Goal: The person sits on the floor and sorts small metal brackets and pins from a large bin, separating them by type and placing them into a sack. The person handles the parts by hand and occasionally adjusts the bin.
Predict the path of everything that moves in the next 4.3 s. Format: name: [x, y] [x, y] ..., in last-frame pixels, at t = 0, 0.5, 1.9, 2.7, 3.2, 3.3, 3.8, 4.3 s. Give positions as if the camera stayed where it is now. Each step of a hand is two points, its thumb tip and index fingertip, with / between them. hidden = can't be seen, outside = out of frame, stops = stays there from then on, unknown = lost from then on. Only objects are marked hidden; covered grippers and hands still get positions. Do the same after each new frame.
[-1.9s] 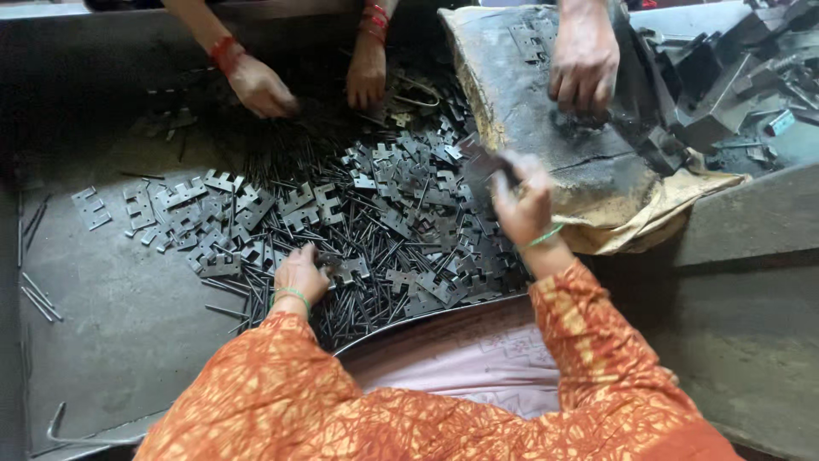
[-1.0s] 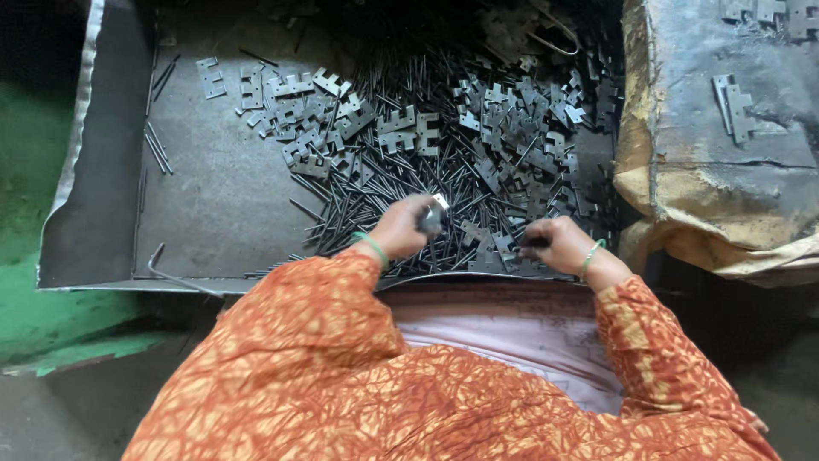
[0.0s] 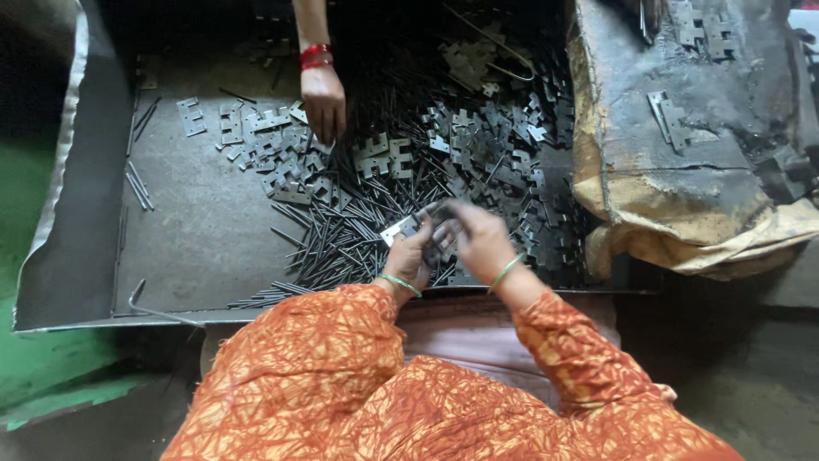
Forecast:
shiny notched hinge plate: [401, 232] [617, 164] hidden hidden hidden hidden hidden hidden
dark notched hinge plate: [442, 214] [612, 147] hidden hidden hidden hidden hidden hidden
grey notched hinge plate: hidden hidden [369, 218] [420, 223] [410, 204] [417, 207] [413, 210] [440, 200]
brownish notched hinge plate: hidden hidden [527, 214] [472, 186] [455, 184] [453, 185] [471, 191] [451, 205]
left hand: [424, 216]/[433, 211] [410, 244]/[405, 225] [389, 216]/[391, 223] [433, 221]/[443, 208] [426, 195]/[432, 180] [428, 201]/[432, 184] [426, 208]/[426, 196] [443, 194]/[448, 196]
right hand: [453, 229]/[447, 205] [603, 175]/[616, 147] [528, 205]/[523, 186] [484, 194]/[480, 168] [470, 192]/[468, 165] [467, 194]/[466, 166] [477, 200]/[480, 176] [454, 217]/[447, 191]

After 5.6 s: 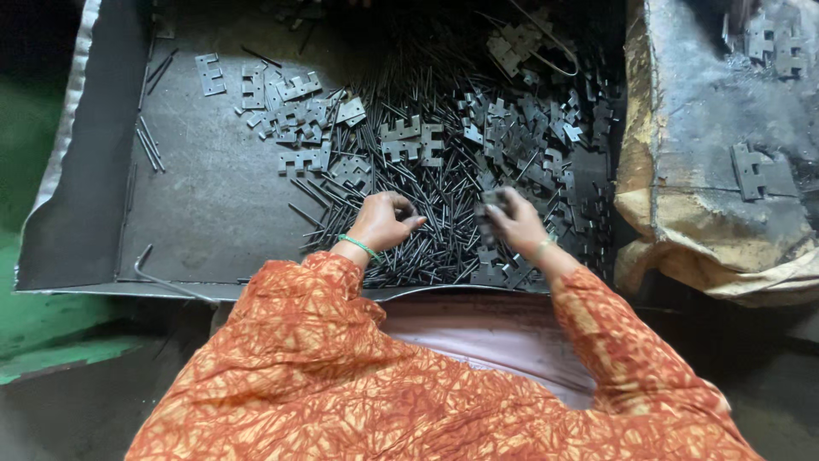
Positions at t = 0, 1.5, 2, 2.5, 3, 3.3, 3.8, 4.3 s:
grey metal hinge with pin: [491, 210] [431, 236] [473, 203] [800, 138] [775, 171] stops
grey notched hinge plate: hidden hidden hidden hidden hidden [446, 212] [425, 174] [407, 186]
dark notched hinge plate: hidden hidden hidden hidden hidden [516, 259] [574, 229] [541, 212]
left hand: [420, 223]/[407, 214] [438, 214]/[454, 211] [431, 173]/[412, 171] [373, 197]/[338, 161] [412, 232]/[418, 210] [446, 220]/[449, 209] [450, 195]/[435, 190] [423, 179]/[423, 184]
right hand: [481, 210]/[484, 197] [489, 243]/[476, 235] [492, 213]/[489, 185] [770, 172]/[788, 130] [523, 269]/[503, 250] [526, 271]/[504, 249] [572, 242]/[572, 211] [530, 221]/[537, 197]

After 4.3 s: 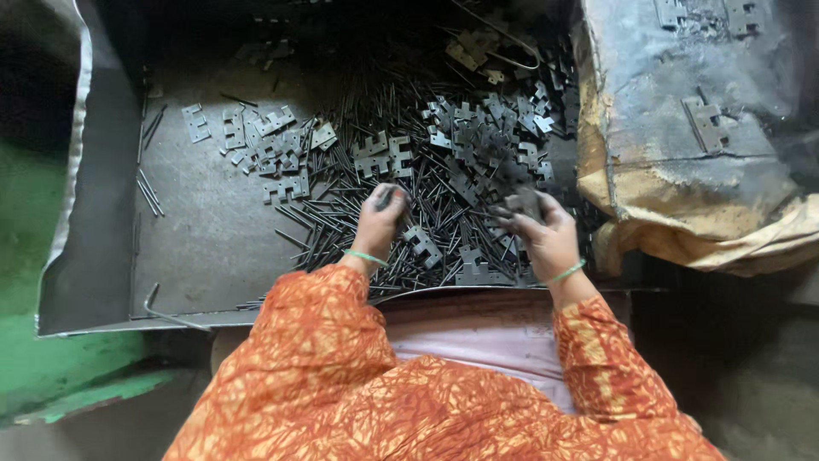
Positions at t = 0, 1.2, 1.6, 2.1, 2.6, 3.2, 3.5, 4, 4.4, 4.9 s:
grey notched hinge plate: [385, 199] [715, 149] stops
dark notched hinge plate: [522, 206] [733, 142] [733, 142] [733, 142] [733, 142] hidden hidden hidden hidden hidden
light grey notched hinge plate: hidden hidden [372, 190] [422, 232] [417, 220] [501, 239] [722, 172] [741, 151] [757, 133] [757, 133]
dark notched hinge plate: hidden hidden hidden [526, 226] [449, 224] [507, 238] [729, 174] [749, 153] [765, 137] hidden
left hand: [405, 190]/[407, 194] [431, 243]/[434, 234] [371, 172]/[381, 158] [411, 235]/[420, 228] [418, 216]/[430, 207] [313, 177]/[285, 171] [304, 198]/[277, 195] [312, 199]/[290, 193] [377, 208]/[385, 197] [345, 157]/[345, 151]
right hand: [515, 216]/[519, 191] [588, 191]/[574, 166] [513, 231]/[514, 197] [535, 238]/[528, 210] [463, 241]/[459, 215] [515, 249]/[513, 226] [719, 186]/[736, 163] [660, 185]/[658, 156] [500, 197]/[487, 168] [489, 217]/[485, 207]

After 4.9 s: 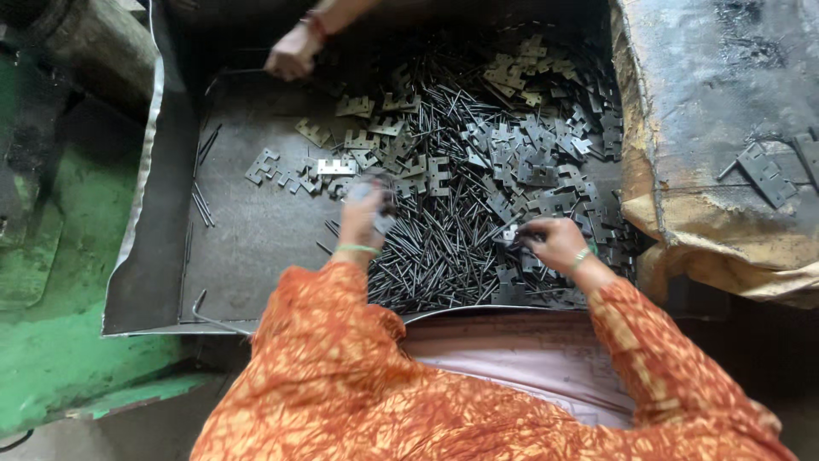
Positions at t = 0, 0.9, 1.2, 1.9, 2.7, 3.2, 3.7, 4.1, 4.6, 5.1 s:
steel notched hinge: [513, 236] [464, 243] [534, 223] [798, 151] [798, 151] [798, 151] [798, 151] hidden hidden hidden
dark metal hinge: hidden hidden hidden hidden [535, 238] [486, 244] [637, 203] [777, 132] [736, 149] [776, 132]
left hand: [382, 176]/[381, 171] [441, 215]/[463, 222] [428, 200]/[421, 198] [408, 217]/[405, 202] [446, 225]/[446, 214] [453, 219]/[476, 217] [412, 279]/[396, 248] [388, 275]/[380, 263] [382, 269]/[377, 262] [390, 257]/[385, 254]
right hand: [521, 237]/[517, 227] [479, 268]/[480, 238] [551, 233]/[545, 212] [647, 177]/[637, 160] [533, 246]/[525, 227] [515, 243]/[511, 216] [644, 218]/[647, 193] [807, 120]/[814, 84] [712, 164]/[722, 152] [705, 132]/[704, 135]

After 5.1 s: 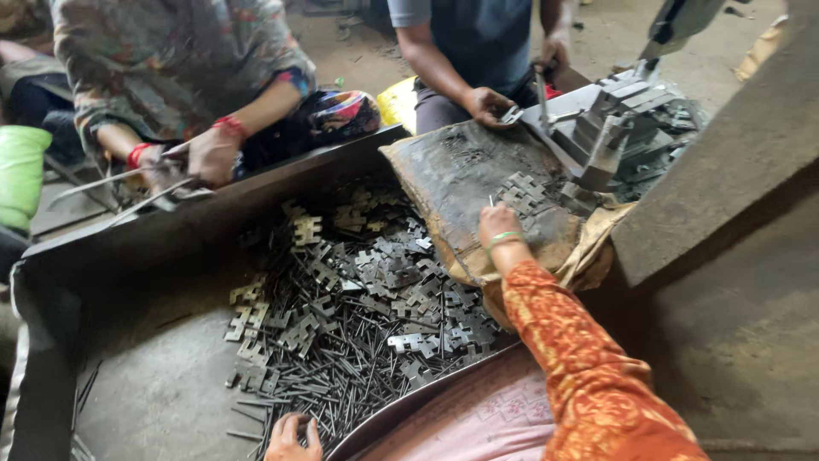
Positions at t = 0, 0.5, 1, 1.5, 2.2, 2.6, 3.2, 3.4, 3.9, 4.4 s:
left hand: [313, 413]/[308, 412] [315, 406]/[309, 405] [322, 409]/[306, 397] [235, 407]/[208, 403] [255, 365]/[240, 362] [260, 363]/[256, 358] [224, 339]/[234, 347] [264, 349]/[250, 364] [290, 370]/[246, 377] [283, 398]/[248, 396]
right hand: [488, 210]/[491, 211] [515, 205]/[516, 190] [457, 270]/[452, 248] [420, 328]/[420, 312] [442, 344]/[440, 336] [441, 347]/[441, 343] [439, 348]/[442, 345] [440, 350]/[443, 348] stops

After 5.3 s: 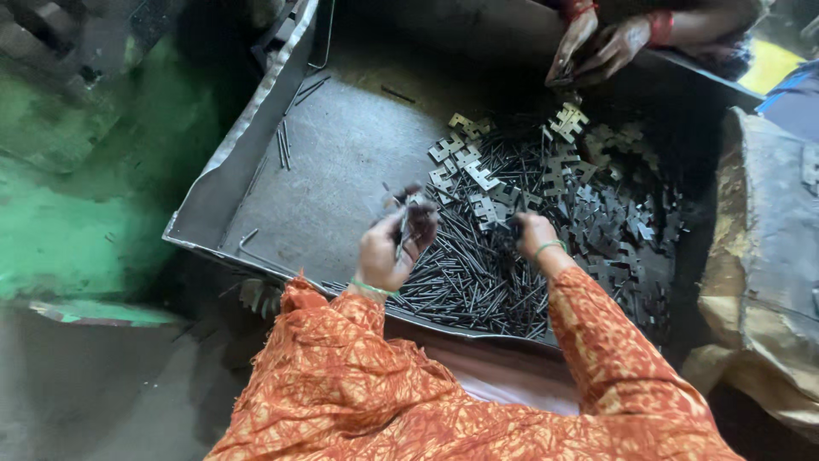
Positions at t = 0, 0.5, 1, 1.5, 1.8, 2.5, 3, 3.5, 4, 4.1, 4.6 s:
bunch of grey hinge plates: [407, 222] [471, 256] [467, 246] [418, 232] [390, 247] [432, 266] [428, 264] [449, 267] [444, 271] [443, 272] [467, 283]
dark notched hinge plate: hidden hidden hidden hidden hidden [505, 201] [532, 212] [536, 214] [531, 222] [532, 228] [479, 269]
left hand: [397, 203]/[415, 183] [452, 228]/[477, 229] [471, 246]/[478, 232] [421, 227]/[441, 231] [392, 232]/[401, 224] [424, 241]/[447, 239] [429, 241]/[441, 236] [448, 247]/[460, 240] [453, 251]/[454, 246] [453, 254]/[452, 247] [462, 259]/[482, 257]
right hand: [512, 232]/[502, 215] [555, 264]/[543, 255] [521, 270]/[519, 242] [439, 204]/[445, 187] [427, 227]/[434, 200] [498, 240]/[487, 212] [531, 225]/[531, 218] [533, 211]/[541, 204] [520, 230]/[532, 207] [523, 229]/[526, 207] [477, 286]/[464, 229]

